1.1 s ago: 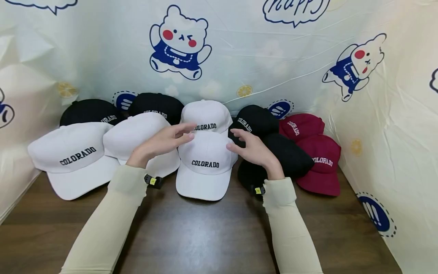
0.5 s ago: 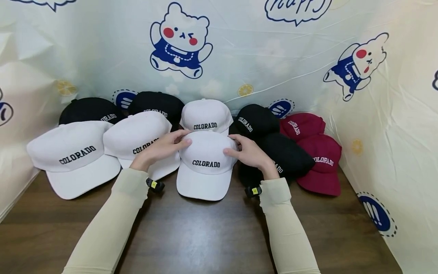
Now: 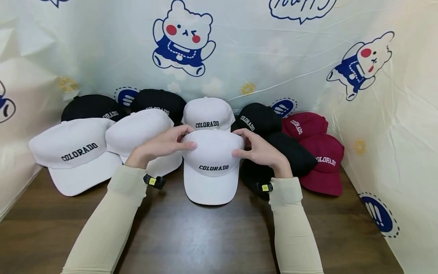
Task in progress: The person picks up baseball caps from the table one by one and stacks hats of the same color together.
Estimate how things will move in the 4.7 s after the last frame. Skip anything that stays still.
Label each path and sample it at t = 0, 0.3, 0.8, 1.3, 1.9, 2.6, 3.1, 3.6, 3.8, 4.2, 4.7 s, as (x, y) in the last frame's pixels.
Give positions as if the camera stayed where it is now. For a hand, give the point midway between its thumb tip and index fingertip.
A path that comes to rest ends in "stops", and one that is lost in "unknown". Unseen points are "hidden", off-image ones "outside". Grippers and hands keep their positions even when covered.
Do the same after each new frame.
white Colorado baseball cap: (213, 166) (211, 170) (210, 180) (210, 181) (210, 184) stops
white Colorado baseball cap: (140, 135) (140, 135) (140, 135) (140, 135) (140, 135) (140, 135) (140, 135) (140, 135) (140, 135) (146, 145) (149, 142)
left hand: (189, 143) (189, 145) (188, 155) (189, 154) (189, 157) (178, 138) (140, 110) (122, 111) (124, 114) (125, 117) (126, 111)
right hand: (225, 144) (226, 149) (223, 157) (222, 158) (223, 160) (222, 150) (221, 137) (210, 137) (206, 140) stops

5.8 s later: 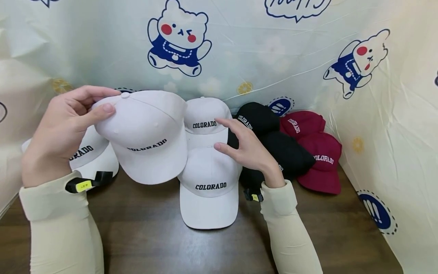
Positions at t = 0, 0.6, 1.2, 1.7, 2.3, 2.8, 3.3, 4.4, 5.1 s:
white Colorado baseball cap: (145, 137) (176, 159) (201, 174) (208, 184) (209, 188) (209, 186) (207, 183) stops
left hand: (108, 102) (154, 117) (188, 132) (199, 143) (194, 152) (192, 153) (190, 152) (188, 152) (186, 146)
right hand: (210, 133) (210, 128) (220, 145) (228, 156) (227, 158) (226, 155) (225, 154) (223, 153) (222, 150)

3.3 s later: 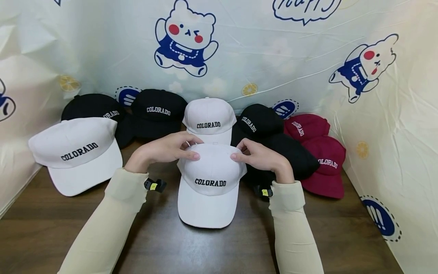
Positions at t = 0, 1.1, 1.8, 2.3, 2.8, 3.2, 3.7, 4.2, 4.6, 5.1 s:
white Colorado baseball cap: (209, 122) (209, 122) (209, 122) (209, 122) (209, 122) (209, 122) (210, 124) (209, 124) (202, 120) (188, 96)
left hand: (194, 152) (192, 152) (190, 146) (183, 122) (187, 105) (190, 101) (189, 107) (190, 108) (192, 101) (173, 73)
right hand: (228, 155) (226, 153) (226, 151) (232, 139) (233, 134) (236, 129) (240, 125) unknown

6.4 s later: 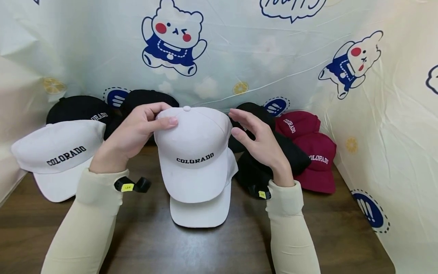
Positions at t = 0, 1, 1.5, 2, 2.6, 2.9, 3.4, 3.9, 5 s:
white Colorado baseball cap: (194, 154) (203, 174) (202, 181) (200, 184) (201, 180) (201, 177) stops
left hand: (170, 120) (184, 141) (182, 149) (182, 151) (182, 147) (182, 145) (182, 144) (182, 144) (176, 139)
right hand: (226, 120) (224, 145) (222, 152) (220, 157) (219, 151) stops

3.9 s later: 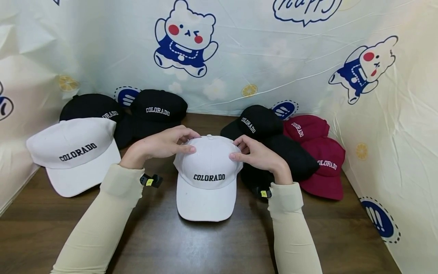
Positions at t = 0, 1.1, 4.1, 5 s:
white Colorado baseball cap: (74, 155) (74, 155) hidden (123, 130)
right hand: (226, 152) (227, 150) (205, 142) (210, 138)

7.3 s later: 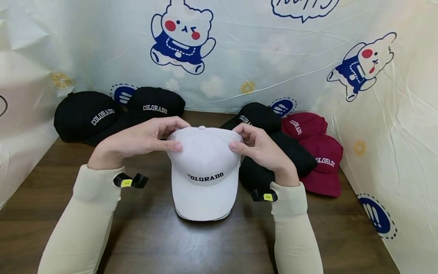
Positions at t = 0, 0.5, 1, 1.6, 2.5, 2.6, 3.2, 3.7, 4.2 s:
right hand: (223, 143) (223, 144) (224, 145) (223, 147) (223, 147) (223, 147) (220, 144) (222, 143) (250, 135)

